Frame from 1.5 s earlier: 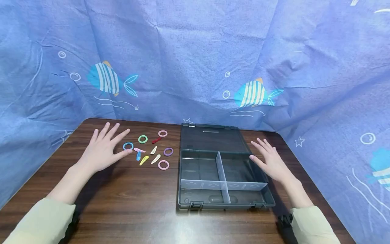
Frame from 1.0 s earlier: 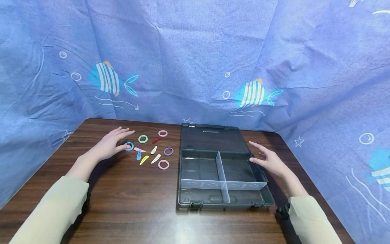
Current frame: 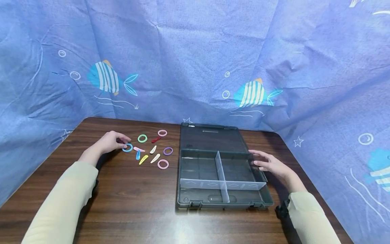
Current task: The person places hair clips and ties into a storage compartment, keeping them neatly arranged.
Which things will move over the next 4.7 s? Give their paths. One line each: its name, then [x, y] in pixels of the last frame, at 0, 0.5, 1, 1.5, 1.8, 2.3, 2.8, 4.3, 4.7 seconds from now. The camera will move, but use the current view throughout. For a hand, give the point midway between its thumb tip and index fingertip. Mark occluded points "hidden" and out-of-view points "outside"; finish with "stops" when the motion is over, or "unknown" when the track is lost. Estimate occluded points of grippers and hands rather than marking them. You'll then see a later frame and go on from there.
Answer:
light blue hair tie: [127, 147] [126, 150] [132, 146] [137, 144] [142, 141] [154, 139] [172, 135] [230, 149] [234, 159]
left hand: [127, 144] [126, 147] [132, 143] [137, 140] [142, 137] [155, 135] [173, 130] [234, 146] [240, 157]

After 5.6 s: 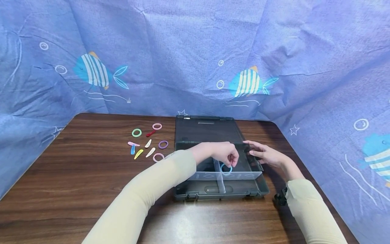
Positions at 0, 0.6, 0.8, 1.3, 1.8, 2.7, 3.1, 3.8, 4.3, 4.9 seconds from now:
left hand: [232, 168] [232, 168] [232, 168] [226, 169] [212, 166] [179, 157] [167, 156] [158, 156] [157, 156] [160, 154]

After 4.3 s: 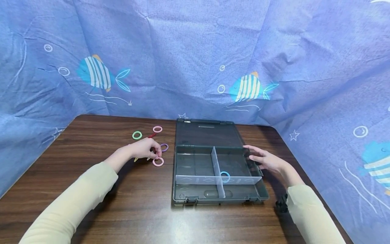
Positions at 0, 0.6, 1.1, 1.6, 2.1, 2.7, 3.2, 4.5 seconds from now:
pink hair tie: [158, 161] [160, 161] [163, 156] [170, 148] [190, 143] [215, 150] [231, 156] [236, 173]
left hand: [157, 158] [161, 157] [165, 152] [171, 144] [192, 140] [219, 145] [235, 152] [241, 172]

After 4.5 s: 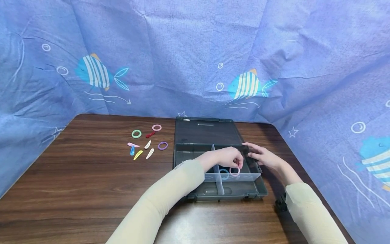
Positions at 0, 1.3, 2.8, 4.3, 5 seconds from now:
left hand: [240, 169] [239, 169] [191, 149] [162, 144] [160, 147]

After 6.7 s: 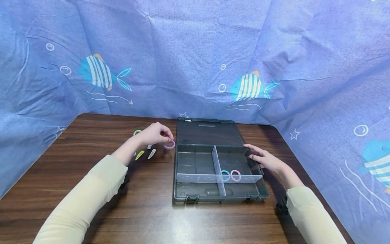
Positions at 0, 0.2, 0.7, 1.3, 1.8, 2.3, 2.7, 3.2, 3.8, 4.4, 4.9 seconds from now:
purple hair tie: [169, 144] [174, 142] [185, 137] [203, 131] [218, 134] [233, 141] [239, 148] [245, 158] [247, 168] [247, 175] [247, 175]
left hand: [170, 141] [174, 139] [186, 134] [205, 128] [222, 131] [238, 139] [243, 146] [249, 156] [253, 166] [253, 174] [250, 171]

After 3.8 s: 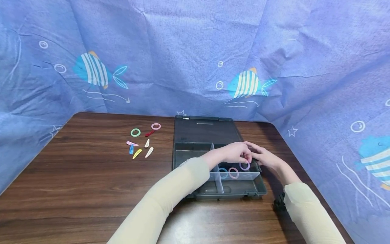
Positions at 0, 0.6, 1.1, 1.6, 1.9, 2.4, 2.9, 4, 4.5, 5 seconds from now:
purple hair tie: [244, 165] [245, 173] stops
left hand: [250, 164] [251, 171] [247, 168] [247, 162] [245, 160] [235, 157] [216, 151] [161, 126] [148, 121] [140, 123]

